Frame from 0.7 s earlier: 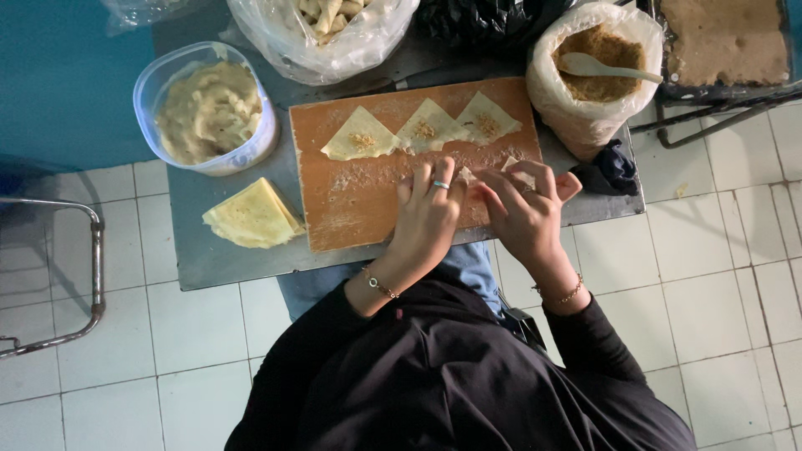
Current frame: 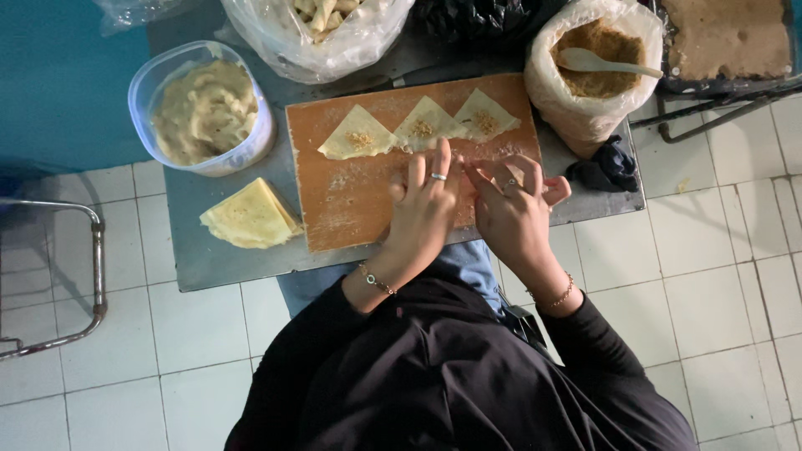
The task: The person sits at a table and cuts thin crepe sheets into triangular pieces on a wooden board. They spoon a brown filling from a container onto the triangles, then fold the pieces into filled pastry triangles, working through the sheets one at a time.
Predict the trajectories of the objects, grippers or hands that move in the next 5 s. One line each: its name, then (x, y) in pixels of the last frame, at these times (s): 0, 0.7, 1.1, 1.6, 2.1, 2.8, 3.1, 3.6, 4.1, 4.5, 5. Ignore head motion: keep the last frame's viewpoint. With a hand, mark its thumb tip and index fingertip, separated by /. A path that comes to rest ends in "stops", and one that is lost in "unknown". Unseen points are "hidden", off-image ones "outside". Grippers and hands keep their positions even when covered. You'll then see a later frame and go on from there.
left hand: (442, 203)/(447, 177) (420, 216)/(425, 198) (473, 210)/(474, 186) (491, 199)/(478, 188) (511, 198)/(524, 172) (507, 195)/(508, 182) (495, 193)/(498, 185) (509, 196)/(501, 182) (505, 176)/(505, 168) (512, 189)/(507, 165) (503, 186)/(507, 171)
right hand: (482, 195)/(466, 165) (434, 197)/(427, 187) (440, 124)/(436, 57) (543, 196)/(548, 176) (537, 189)/(540, 188) (532, 193)/(546, 162) (525, 203)/(543, 153) (524, 191)/(529, 170) (527, 184)/(528, 172) (523, 189)/(530, 173) (518, 184)/(523, 176)

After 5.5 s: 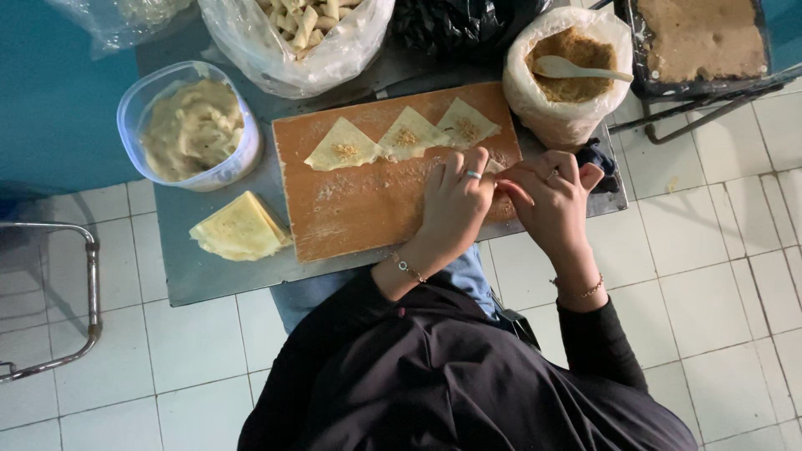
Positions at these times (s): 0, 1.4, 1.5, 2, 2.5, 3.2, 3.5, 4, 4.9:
filled crepe triangle: (495, 169) (357, 39) (341, 23) hidden hidden hidden hidden hidden hidden
filled crepe triangle: (343, 148) (343, 148) (343, 148) (353, 138) (361, 139) (352, 142) (354, 137) (349, 130) (348, 125)
left hand: (493, 189)/(482, 185) (322, 169)/(314, 160) (329, 160)/(317, 154) (330, 152)/(327, 148) (359, 136)/(358, 120) (336, 158)/(355, 138) (347, 150)/(350, 143) (354, 142)/(347, 139) (349, 140)/(345, 138)
right hand: (496, 184)/(502, 177) (406, 161)/(399, 151) (418, 99)/(402, 60) (389, 145)/(392, 127) (378, 141)/(378, 103) (372, 160)/(352, 108) (368, 164)/(354, 109) (364, 138)/(359, 132) (359, 144)/(364, 134)

